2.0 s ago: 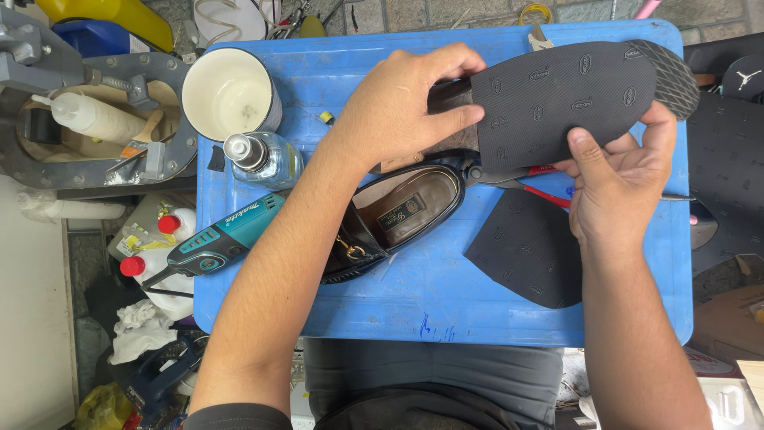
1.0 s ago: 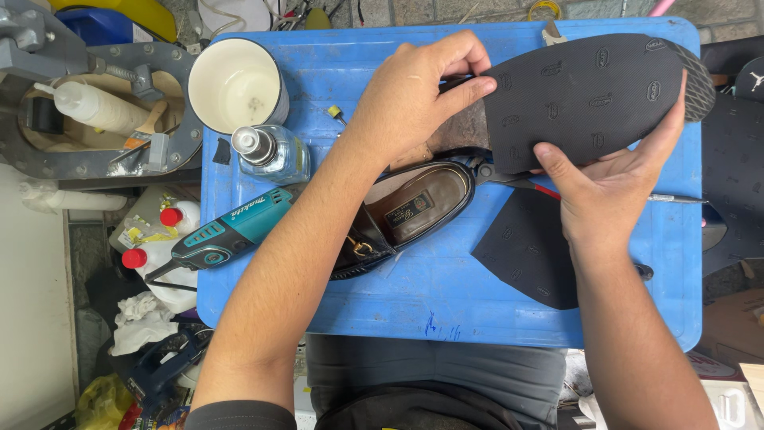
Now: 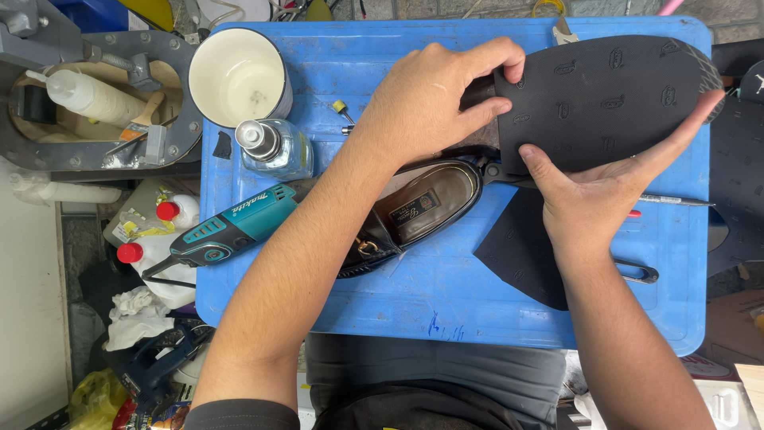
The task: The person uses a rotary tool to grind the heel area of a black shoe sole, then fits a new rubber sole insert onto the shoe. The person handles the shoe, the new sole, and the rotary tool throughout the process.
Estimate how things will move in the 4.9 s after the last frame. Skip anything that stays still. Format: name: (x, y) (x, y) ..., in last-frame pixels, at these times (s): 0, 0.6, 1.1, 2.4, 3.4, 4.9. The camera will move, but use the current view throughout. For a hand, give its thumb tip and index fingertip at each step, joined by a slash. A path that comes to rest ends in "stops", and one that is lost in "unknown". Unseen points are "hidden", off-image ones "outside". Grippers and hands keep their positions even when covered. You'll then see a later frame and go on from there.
black rubber half-sole: (596, 104) (598, 105) (601, 105) (594, 100) (588, 101) (584, 90)
left hand: (513, 107)/(513, 77) (504, 117)/(508, 80) (503, 119)/(523, 54) (506, 96)/(514, 60) (504, 99)/(518, 61) (498, 80)/(514, 53)
right hand: (530, 164)/(694, 127) (527, 167)/(691, 133) (528, 166)/(701, 135) (531, 167)/(688, 119) (522, 165)/(673, 118) (519, 149)/(661, 101)

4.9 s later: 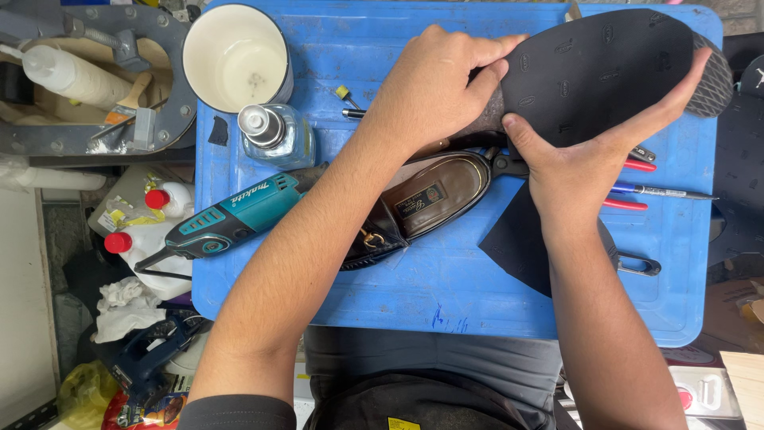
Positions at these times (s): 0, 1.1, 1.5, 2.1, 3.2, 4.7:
black rubber half-sole: (596, 79) (579, 79) (565, 71) (577, 84) (576, 85) (554, 96)
black loafer with worn brown sole: (488, 116) (483, 117) (479, 121) (478, 119) (477, 118) (474, 124)
left hand: (507, 68)/(525, 39) (510, 84)/(518, 38) (510, 93)/(519, 42) (510, 89)/(522, 52) (513, 82)/(530, 51) (498, 93)/(511, 57)
right hand: (525, 140)/(677, 92) (520, 146)/(703, 100) (500, 137)/(536, 92) (501, 141)/(507, 136) (501, 159)/(504, 118) (533, 154)/(566, 121)

